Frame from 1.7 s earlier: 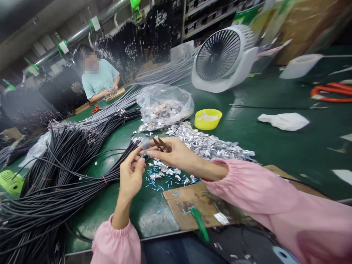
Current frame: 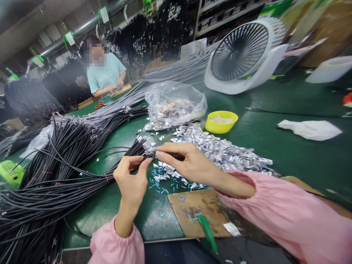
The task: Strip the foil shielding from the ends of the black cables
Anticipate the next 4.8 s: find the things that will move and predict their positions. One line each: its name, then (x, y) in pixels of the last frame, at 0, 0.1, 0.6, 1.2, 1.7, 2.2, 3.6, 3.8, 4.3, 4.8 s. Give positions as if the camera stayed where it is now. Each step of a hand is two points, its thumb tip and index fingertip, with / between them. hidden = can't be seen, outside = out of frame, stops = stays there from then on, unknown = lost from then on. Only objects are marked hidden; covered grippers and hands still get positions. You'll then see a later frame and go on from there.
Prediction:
small dark thread snips: (176, 156) (176, 156) (175, 156) (172, 153) (170, 153) (170, 149) (168, 147) (168, 149) (178, 147) (179, 150)
left hand: (148, 158)/(143, 160) (148, 158)/(143, 160) (144, 158)/(146, 160) (153, 161)/(153, 168) (152, 162)/(155, 171) (154, 160)/(155, 165) (151, 156)/(152, 171) (152, 156)/(153, 172) (152, 156)/(154, 171) (153, 159)/(154, 161)
right hand: (155, 152)/(150, 159) (154, 152)/(150, 159) (155, 151)/(150, 154) (153, 154)/(158, 155) (154, 160)/(163, 162) (159, 158)/(162, 159) (159, 155)/(163, 155) (158, 158)/(161, 158) (159, 151)/(158, 148) (159, 150)/(154, 144)

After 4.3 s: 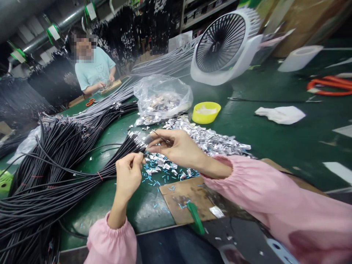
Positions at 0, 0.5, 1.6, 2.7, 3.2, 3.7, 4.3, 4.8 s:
small dark thread snips: (164, 140) (165, 143) (161, 161) (162, 157) (164, 155) (163, 144) (165, 148) (164, 144)
left hand: (141, 152)/(144, 166) (142, 154)/(144, 156) (140, 151)/(141, 158) (141, 157)/(143, 161) stops
right hand: (147, 146)/(147, 143) (147, 145)/(142, 139) (152, 153)/(142, 150) (160, 148)/(146, 148) (155, 151)/(147, 144) (144, 150)/(144, 141) (145, 152)/(145, 144) (145, 146)/(153, 152)

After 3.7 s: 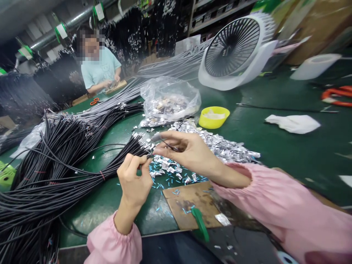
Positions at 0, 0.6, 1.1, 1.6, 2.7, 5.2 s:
small dark thread snips: (172, 146) (174, 150) (173, 146) (172, 145) (183, 145) (170, 144)
right hand: (152, 151)/(151, 142) (153, 153)/(152, 145) (152, 147)/(159, 154) (152, 148)/(159, 156) (163, 143)/(160, 147) (162, 148)/(153, 143)

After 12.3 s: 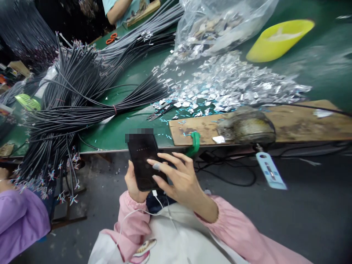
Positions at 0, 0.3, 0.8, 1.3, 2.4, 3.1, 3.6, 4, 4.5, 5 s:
left hand: (131, 158)/(146, 155) (130, 158)/(148, 156) (131, 158)/(156, 156) (130, 158)/(155, 156) (130, 159)/(153, 155) (131, 157)/(151, 151) (131, 157)/(151, 151) (130, 157)/(152, 152) (130, 157)/(153, 153) (128, 158)/(155, 152)
right hand: (154, 171)/(150, 165) (155, 178)/(148, 175) (169, 181)/(163, 178) (179, 182)/(178, 179) (174, 179)/(176, 174) (169, 175)/(169, 174) stops

